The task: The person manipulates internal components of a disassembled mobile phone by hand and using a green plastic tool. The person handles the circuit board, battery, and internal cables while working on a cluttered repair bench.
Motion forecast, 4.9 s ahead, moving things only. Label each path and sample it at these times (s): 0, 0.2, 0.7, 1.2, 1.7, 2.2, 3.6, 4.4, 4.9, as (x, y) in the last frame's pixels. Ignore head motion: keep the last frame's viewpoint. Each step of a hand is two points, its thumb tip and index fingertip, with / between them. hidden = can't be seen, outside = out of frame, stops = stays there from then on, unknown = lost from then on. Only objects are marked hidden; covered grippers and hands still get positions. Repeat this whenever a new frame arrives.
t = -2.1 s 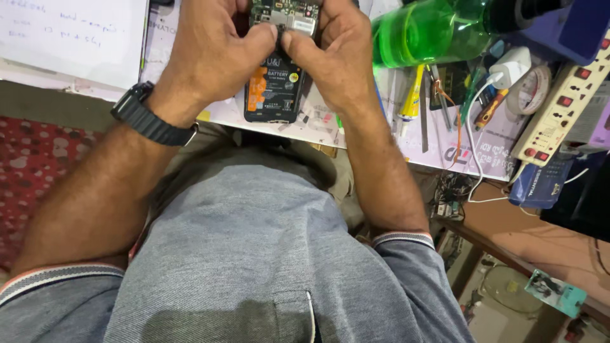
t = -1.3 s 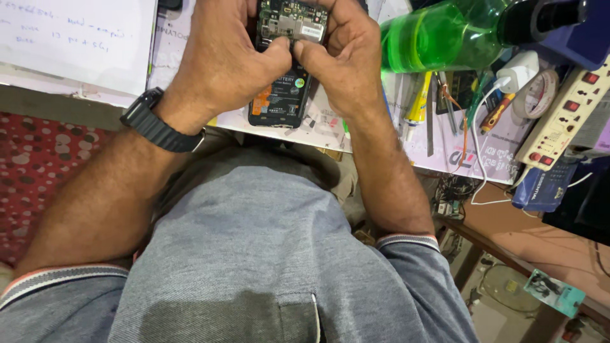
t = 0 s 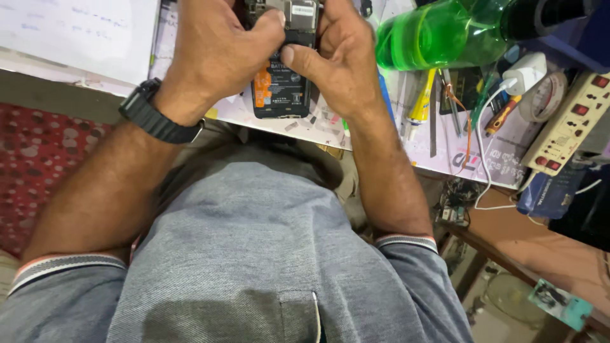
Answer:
opened smartphone with battery: (282, 50) (280, 57) (284, 47) (287, 47) (295, 53) (287, 44) (291, 52) (284, 49) (289, 52)
left hand: (274, 16)/(263, 22) (270, 22)/(250, 17) (264, 15)/outside (273, 17)/(260, 17) (284, 33)/(278, 19) (277, 17)/(251, 28) (279, 28)/(269, 16) (283, 23)/(259, 6) (279, 25)/(271, 13)
right hand: (269, 41)/outside (269, 45)/outside (272, 37)/outside (288, 28)/outside (294, 27)/outside (285, 30)/outside (296, 33)/outside (290, 31)/outside (297, 17)/outside

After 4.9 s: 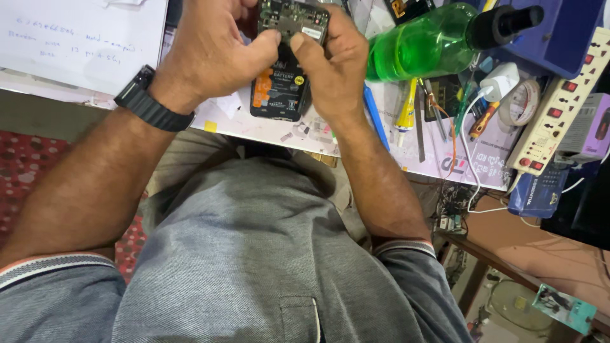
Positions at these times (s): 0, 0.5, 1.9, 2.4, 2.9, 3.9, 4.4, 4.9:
left hand: (276, 36)/(268, 26) (275, 36)/(262, 34) (277, 39)/(263, 34) (283, 42)/(272, 32) (277, 50)/(277, 25) (282, 41)/(262, 43) (278, 37)/(265, 43) (273, 29)/(259, 33)
right hand: (292, 29)/outside (283, 36)/outside (289, 33)/(286, 17) (288, 28)/outside (288, 28)/outside (292, 46)/(290, 11) (288, 29)/(289, 9) (276, 42)/(282, 2)

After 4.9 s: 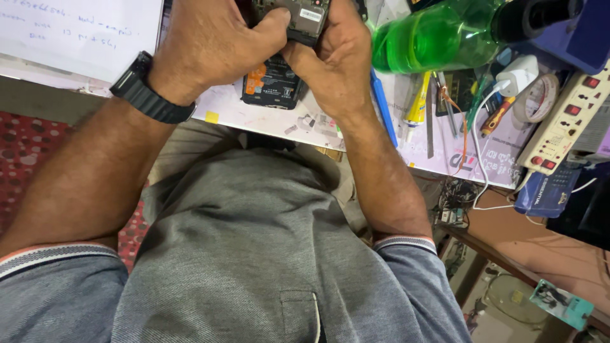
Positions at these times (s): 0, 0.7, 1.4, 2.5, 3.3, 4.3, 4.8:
opened smartphone with battery: (282, 46) (281, 47) (277, 48) (276, 49) (292, 47) (294, 24) (285, 33)
left hand: (275, 16)/(261, 20) (277, 14)/(266, 2) (276, 18)/(250, 17) (276, 16)/(268, 8) (285, 51)/outside (286, 37)/(276, 13) (270, 3)/(264, 24)
right hand: (279, 31)/outside (279, 33)/outside (274, 32)/outside (275, 35)/outside (305, 19)/outside (304, 5)/(308, 1) (288, 47)/(296, 16)

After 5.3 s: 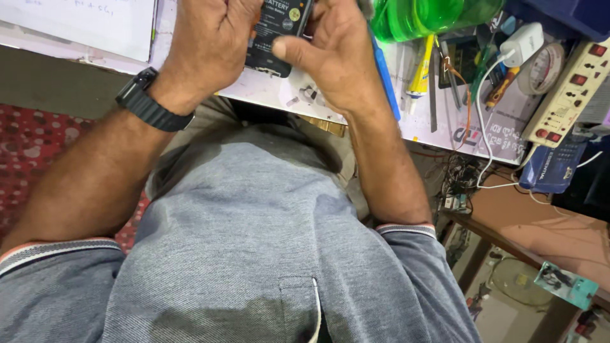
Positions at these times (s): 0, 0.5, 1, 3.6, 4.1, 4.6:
opened smartphone with battery: (279, 14) (266, 5) (268, 14) (269, 28) (261, 40) (266, 46)
black motherboard cover: hidden hidden outside outside (295, 5) (292, 5)
left hand: outside/(256, 21) outside/(237, 17) (261, 2)/outside (256, 10)/outside (253, 26)/(268, 16) (256, 26)/(260, 16)
right hand: (254, 29)/outside (266, 20)/(263, 7) (355, 81)/(363, 67) outside outside outside

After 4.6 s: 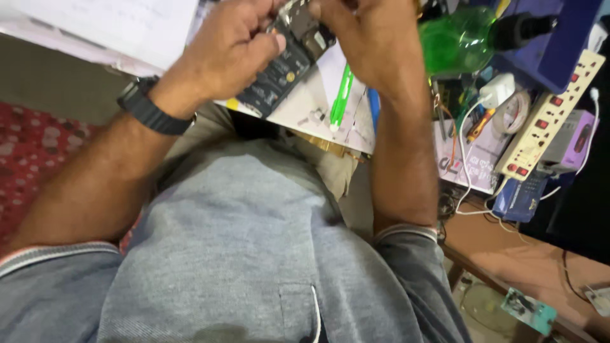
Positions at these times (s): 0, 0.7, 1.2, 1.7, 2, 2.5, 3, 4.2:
black motherboard cover: (309, 27) (307, 22) (305, 24) (301, 24) (294, 24) (295, 19) (303, 18) (293, 22)
left hand: (277, 42)/(281, 34) (279, 38)/(285, 28) (279, 39)/(283, 27) (280, 18)/(277, 25) (274, 18)/(273, 25) (276, 21)/(278, 25) (279, 24)/(281, 18) (269, 22)/(272, 22)
right hand: (320, 7)/outside outside (316, 10)/outside outside (307, 2)/outside outside (286, 2)/outside outside

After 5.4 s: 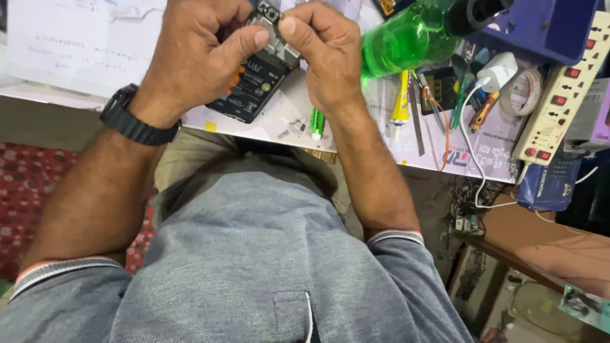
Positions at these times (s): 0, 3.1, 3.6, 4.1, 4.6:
opened smartphone with battery: (256, 65) (245, 37) (237, 44) hidden hidden
green utility knife: (317, 121) (345, 65) (355, 47) (363, 62) (373, 67)
blue toothbrush: hidden (378, 81) (378, 81) (352, 80) (363, 79)
left hand: (267, 33)/(248, 44) (237, 13)/(227, 29) (237, 12)/(225, 31) unknown
right hand: (279, 11)/(274, 20) (344, 91)/(358, 65) (354, 115)/(360, 70) (373, 115)/(364, 81) (362, 105)/(372, 91)

